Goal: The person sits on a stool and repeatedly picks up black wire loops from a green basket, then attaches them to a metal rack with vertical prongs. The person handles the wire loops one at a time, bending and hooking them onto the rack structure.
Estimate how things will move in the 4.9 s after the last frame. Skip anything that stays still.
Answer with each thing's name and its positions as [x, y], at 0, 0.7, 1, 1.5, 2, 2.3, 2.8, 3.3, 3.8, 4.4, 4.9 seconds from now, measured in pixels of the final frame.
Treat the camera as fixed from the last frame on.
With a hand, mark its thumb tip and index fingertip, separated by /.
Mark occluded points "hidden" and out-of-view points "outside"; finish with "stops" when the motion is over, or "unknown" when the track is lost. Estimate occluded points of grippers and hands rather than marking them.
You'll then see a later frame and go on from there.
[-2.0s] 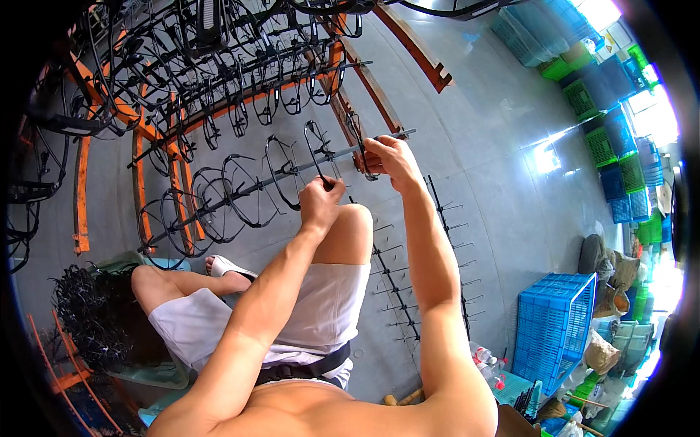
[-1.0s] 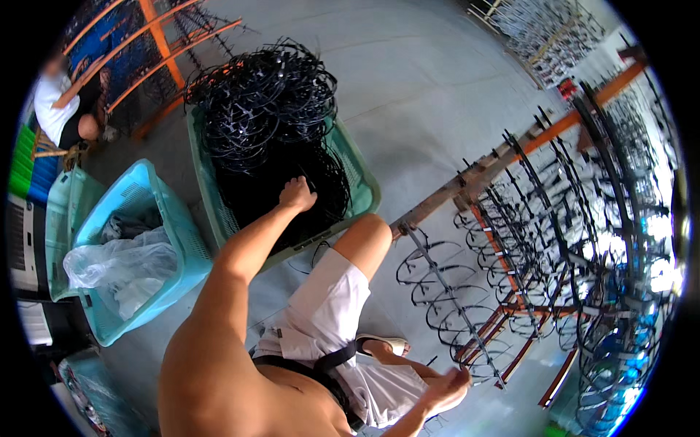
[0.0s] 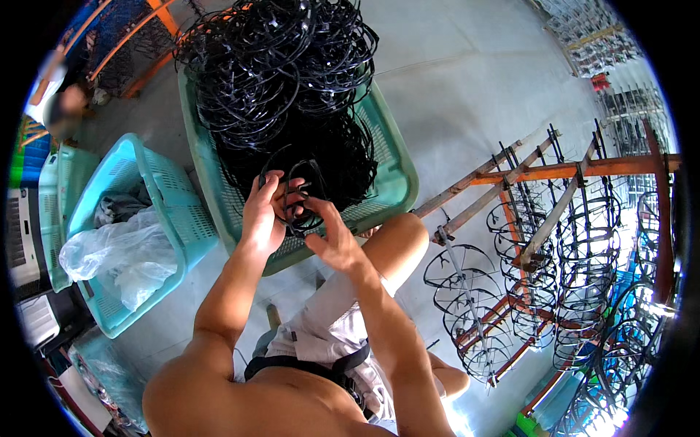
black wire loop: [300, 202] [397, 292] [502, 341] [469, 284] [473, 275] [472, 281] [469, 285] [469, 286] stops
black wire loop: [280, 188] [354, 260] [398, 314] [410, 284] [402, 282] [410, 280] [413, 271] [422, 263] [441, 317] [490, 342] [475, 294]
left hand: [275, 175]/[285, 173] [345, 298]/[368, 287] [421, 324]/[448, 305] [441, 305]/[447, 302] [437, 301]/[440, 300] [444, 299]/[446, 294] [444, 297]/[447, 292] [448, 295]/[448, 291] [457, 322]/[472, 303] [439, 320]/[451, 308] [443, 305]/[447, 299]
right hand: [310, 239]/[311, 200] [434, 296]/[406, 289] [500, 366]/[488, 360] [482, 282]/[471, 279] [484, 279]/[473, 274] [477, 284]/[467, 279] [477, 289]/[465, 285] [482, 284]/[469, 283] [438, 331]/[447, 318] [497, 358]/[492, 349] [491, 297]/[483, 290]

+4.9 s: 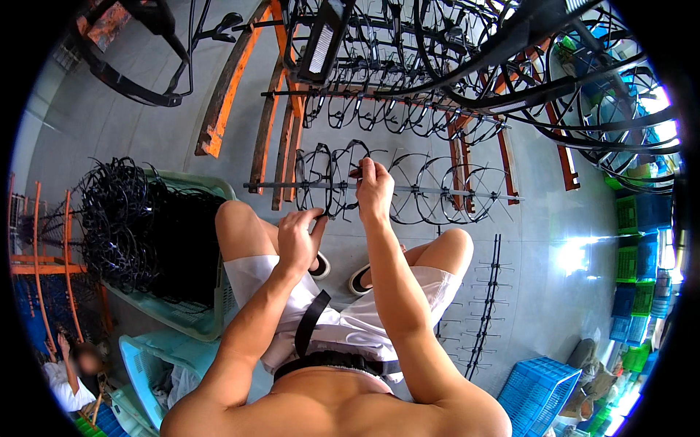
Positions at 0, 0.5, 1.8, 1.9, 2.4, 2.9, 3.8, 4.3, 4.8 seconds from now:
black wire loop: hidden hidden hidden hidden hidden hidden [249, 259] [448, 186] [404, 182]
black wire loop: hidden hidden hidden hidden hidden hidden hidden [209, 201] [222, 275]
left hand: [325, 219]/[321, 211] [327, 213]/[322, 209] [348, 219]/[347, 214] [349, 218]/[348, 213] [297, 223]/[294, 210] [234, 216]/[212, 222] [206, 218]/[207, 208] [210, 198]/[211, 200] [268, 263]/[262, 231]
right hand: [368, 159]/[360, 164] [369, 158]/[361, 163] [366, 181]/[358, 177] [367, 182]/[359, 177] [378, 178]/[376, 174] [318, 249]/[320, 223] [255, 261]/[253, 250] [471, 194]/[451, 190] [421, 182]/[409, 173]

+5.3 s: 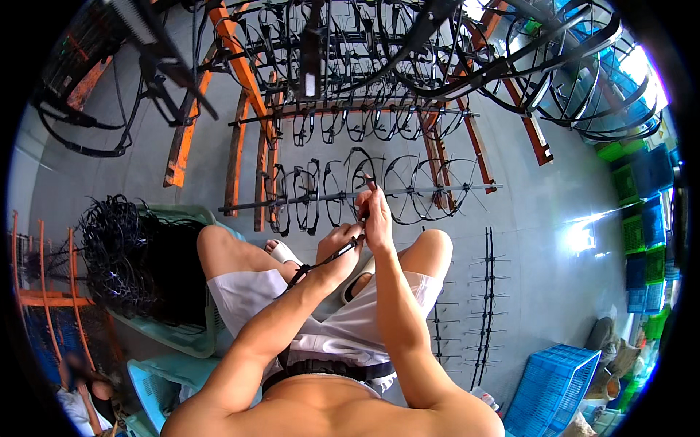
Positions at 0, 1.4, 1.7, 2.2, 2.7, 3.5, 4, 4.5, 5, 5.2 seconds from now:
black wire loop: [323, 260] [318, 228] [328, 238] [356, 294] [418, 193] [391, 192] [394, 193] hidden hidden hidden
left hand: [360, 237]/[362, 226] [354, 214]/[354, 213] [335, 226]/[350, 213] [388, 304]/[395, 272] [368, 226]/[363, 212] [364, 209]/[358, 206] [367, 210]/[362, 206] [376, 215]/[371, 211] [235, 249]/[230, 250] [252, 250]/[242, 253]
right hand: [378, 191]/[364, 181] [382, 204]/[365, 192] [357, 248]/[357, 226] [397, 271]/[381, 262] [431, 192]/[433, 183] [404, 200]/[402, 190] [403, 212]/[407, 202] [420, 202]/[418, 197] [344, 262]/[343, 249] [319, 269]/[317, 255]

